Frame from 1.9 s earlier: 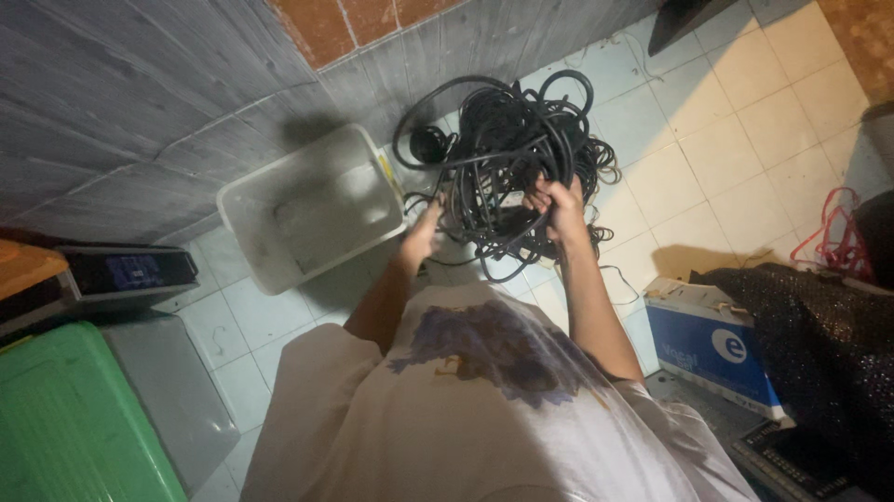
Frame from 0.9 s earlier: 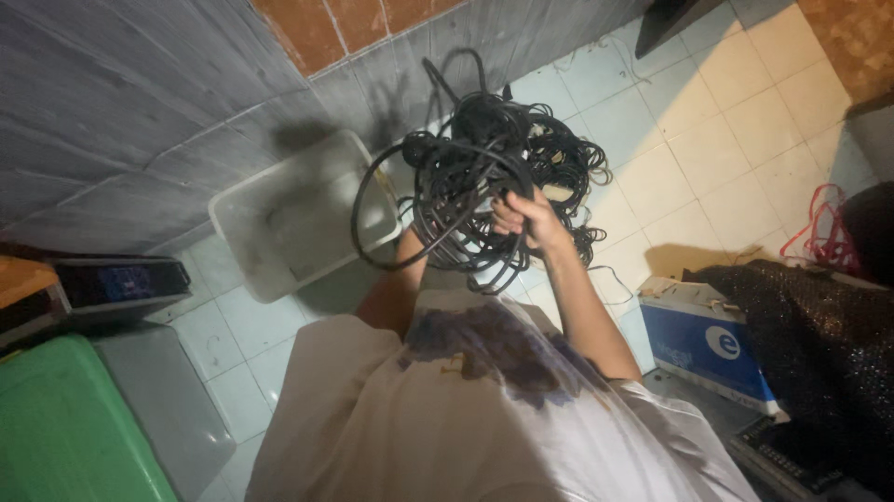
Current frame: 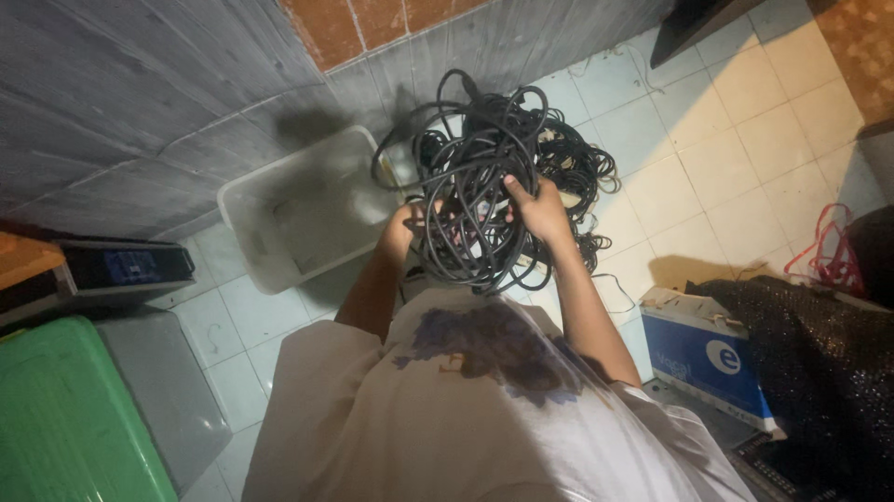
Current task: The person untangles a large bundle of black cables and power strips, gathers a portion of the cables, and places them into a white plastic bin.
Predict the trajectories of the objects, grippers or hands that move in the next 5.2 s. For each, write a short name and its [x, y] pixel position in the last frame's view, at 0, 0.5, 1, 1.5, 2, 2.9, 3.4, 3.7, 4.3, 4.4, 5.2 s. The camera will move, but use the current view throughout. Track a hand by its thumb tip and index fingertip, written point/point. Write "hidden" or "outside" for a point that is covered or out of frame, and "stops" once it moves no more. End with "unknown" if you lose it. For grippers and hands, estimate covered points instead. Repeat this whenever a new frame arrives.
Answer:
loose tangled black extension cord bundle: [472, 198] [472, 201] [471, 202] [472, 217] [469, 222] [474, 209] [470, 212] [461, 209] [427, 216] [425, 216] [416, 227]
left hand: [447, 193]/[450, 204] [427, 206]/[439, 210] [420, 201]/[430, 205] [434, 163]/[443, 166] [457, 211]/[465, 216] [462, 214]/[471, 219] [454, 217]/[463, 222] [454, 212]/[464, 216] [423, 223]/[434, 226] [415, 227]/[427, 229] [407, 251]/[419, 249]
right hand: [508, 177]/[510, 189] [499, 199]/[503, 175] [508, 196]/[510, 184] [512, 211]/[510, 196] [504, 212]/[500, 187] [509, 197]/[511, 182] [505, 193]/[506, 183] [491, 188]/[492, 181] [448, 195]/[453, 186] [445, 195]/[448, 183] [442, 217]/[440, 213]

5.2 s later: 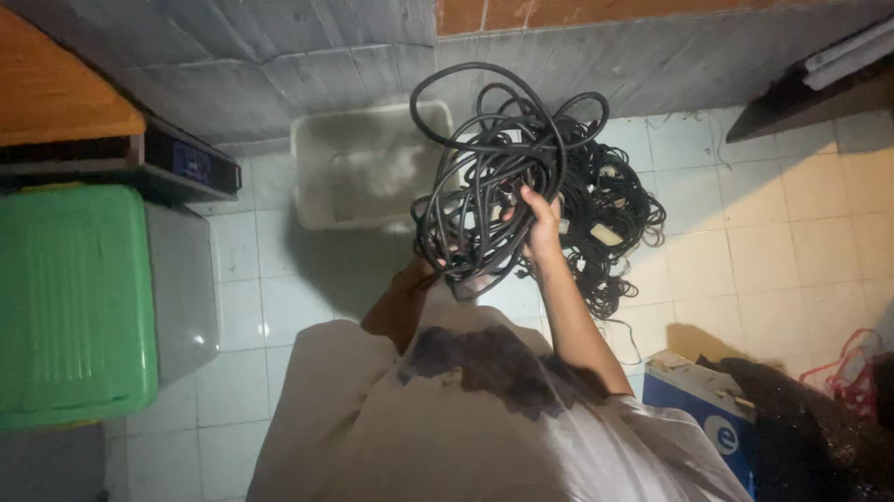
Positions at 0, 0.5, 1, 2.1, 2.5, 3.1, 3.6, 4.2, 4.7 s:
loose tangled black extension cord bundle: [489, 195] [487, 254] [457, 262] [306, 285] [266, 258] [278, 224] [291, 160] [275, 139] [303, 147]
left hand: [466, 219]/[477, 221] [450, 226]/[461, 226] [413, 239]/[431, 233] [240, 265]/[288, 248] [168, 267]/[232, 241] [268, 230]/[261, 207] [282, 159]/[252, 130] [270, 144]/[258, 125] [300, 152]/[293, 134]
right hand: [527, 189]/[524, 186] [513, 245]/[515, 234] [486, 240]/[487, 220] [316, 253]/[319, 220] [295, 226]/[300, 202] [293, 202]/[304, 176] [306, 137]/[314, 118] [308, 143]/[313, 134] [333, 159]/[332, 151]

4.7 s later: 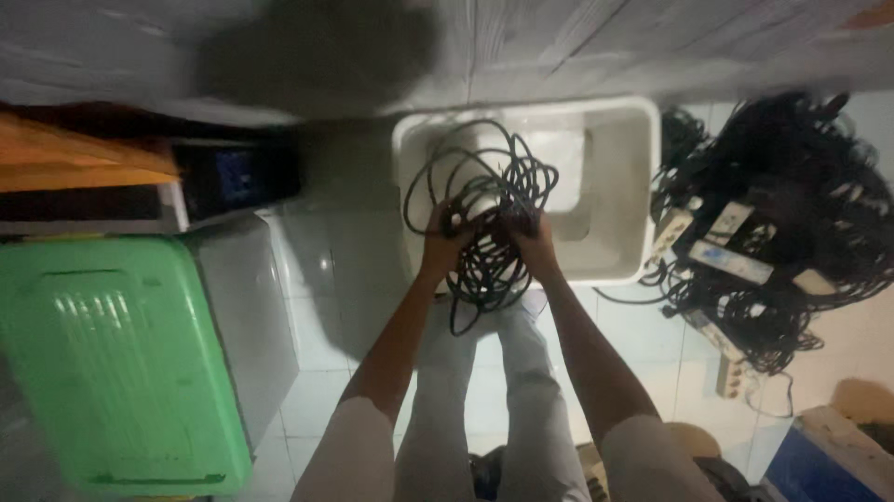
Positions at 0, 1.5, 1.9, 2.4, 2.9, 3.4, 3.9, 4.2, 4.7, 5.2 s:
loose tangled black extension cord bundle: [486, 234] [476, 180] [482, 182] [475, 187] [475, 171] stops
left hand: [469, 228]/[457, 198] [471, 231]/[464, 212] [461, 227]/[457, 221] [469, 251]/[464, 228] [472, 253]/[468, 238] [492, 269]/[481, 245] [537, 410]/[535, 359] outside outside outside
right hand: [507, 232]/[505, 217] [487, 233]/[490, 213] [474, 249]/[475, 239] [477, 261]/[479, 245] [485, 249]/[490, 231] [511, 265]/[523, 236] [595, 394]/[632, 342] outside outside outside

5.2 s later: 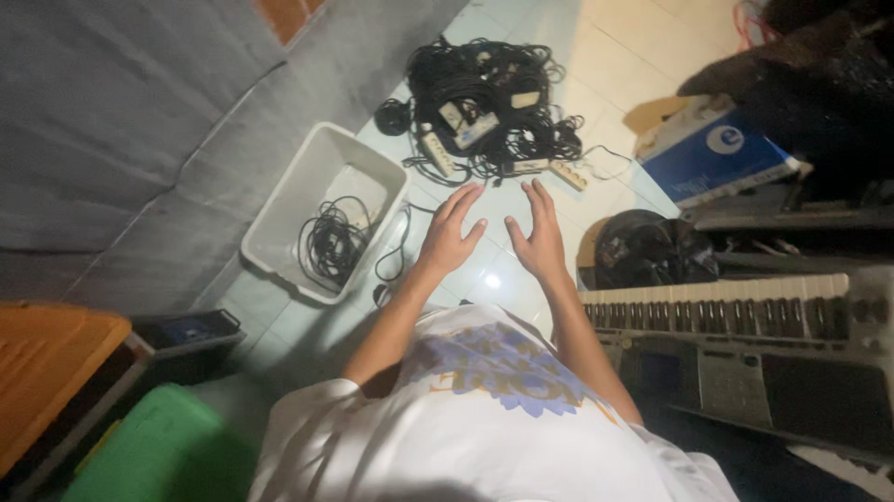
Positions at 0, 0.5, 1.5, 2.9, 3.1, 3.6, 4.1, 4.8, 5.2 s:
left hand: [484, 222]/[481, 187] [562, 199]/[564, 159] [566, 72]/[569, 28] outside outside outside [506, 15]/[500, 0] [489, 84]/[487, 73] [487, 90]/[486, 70]
right hand: [508, 220]/[526, 184] [589, 206]/[615, 174] [609, 68]/[637, 29] outside outside outside [527, 13]/outside [508, 75]/[509, 63] [503, 82]/[505, 71]

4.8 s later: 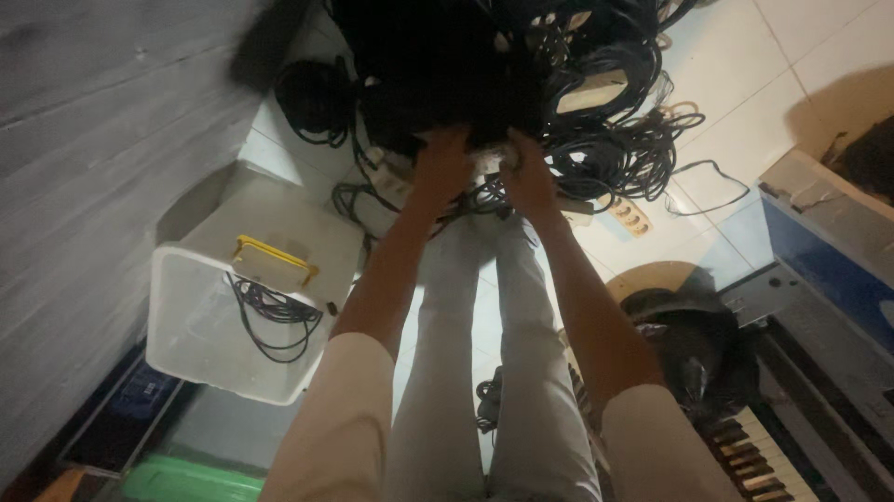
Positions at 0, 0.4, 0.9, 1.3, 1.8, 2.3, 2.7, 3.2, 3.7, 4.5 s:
large round coil of thick black cable: [450, 112] [450, 112] [450, 119] [450, 143] [476, 193] [473, 241] [510, 291] [523, 378] [528, 389] [611, 275]
left hand: [468, 158]/[465, 124] [464, 166]/[464, 120] [458, 185]/[446, 178] [443, 260]/[426, 253] [480, 368]/[470, 351] [453, 409]/[427, 364] [492, 410]/[431, 345] [450, 485]/[429, 331] [489, 482]/[458, 375] outside/[489, 422]
right hand: [507, 165]/[513, 132] [495, 173]/[505, 142] [493, 204]/[503, 180] [485, 271]/[503, 231] [500, 347]/[509, 330] [550, 383]/[540, 368] outside outside outside [803, 483]/outside

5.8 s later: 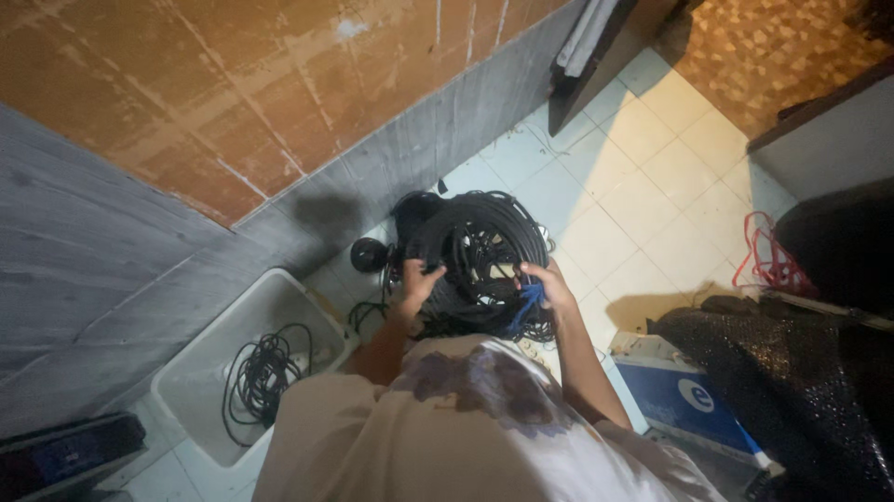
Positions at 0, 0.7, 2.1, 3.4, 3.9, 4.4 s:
large round coil of thick black cable: [482, 262] [473, 238] [478, 230] [408, 296] [272, 396] outside
left hand: [450, 261]/[422, 252] [405, 250]/[440, 243] [413, 243]/[414, 234] [350, 338]/[345, 329] [232, 475]/[230, 463] outside
right hand: [523, 266]/[521, 259] [547, 268]/[520, 243] [537, 243]/[534, 245] [480, 301]/[475, 294] [342, 367]/[343, 364] [213, 446]/[216, 441]

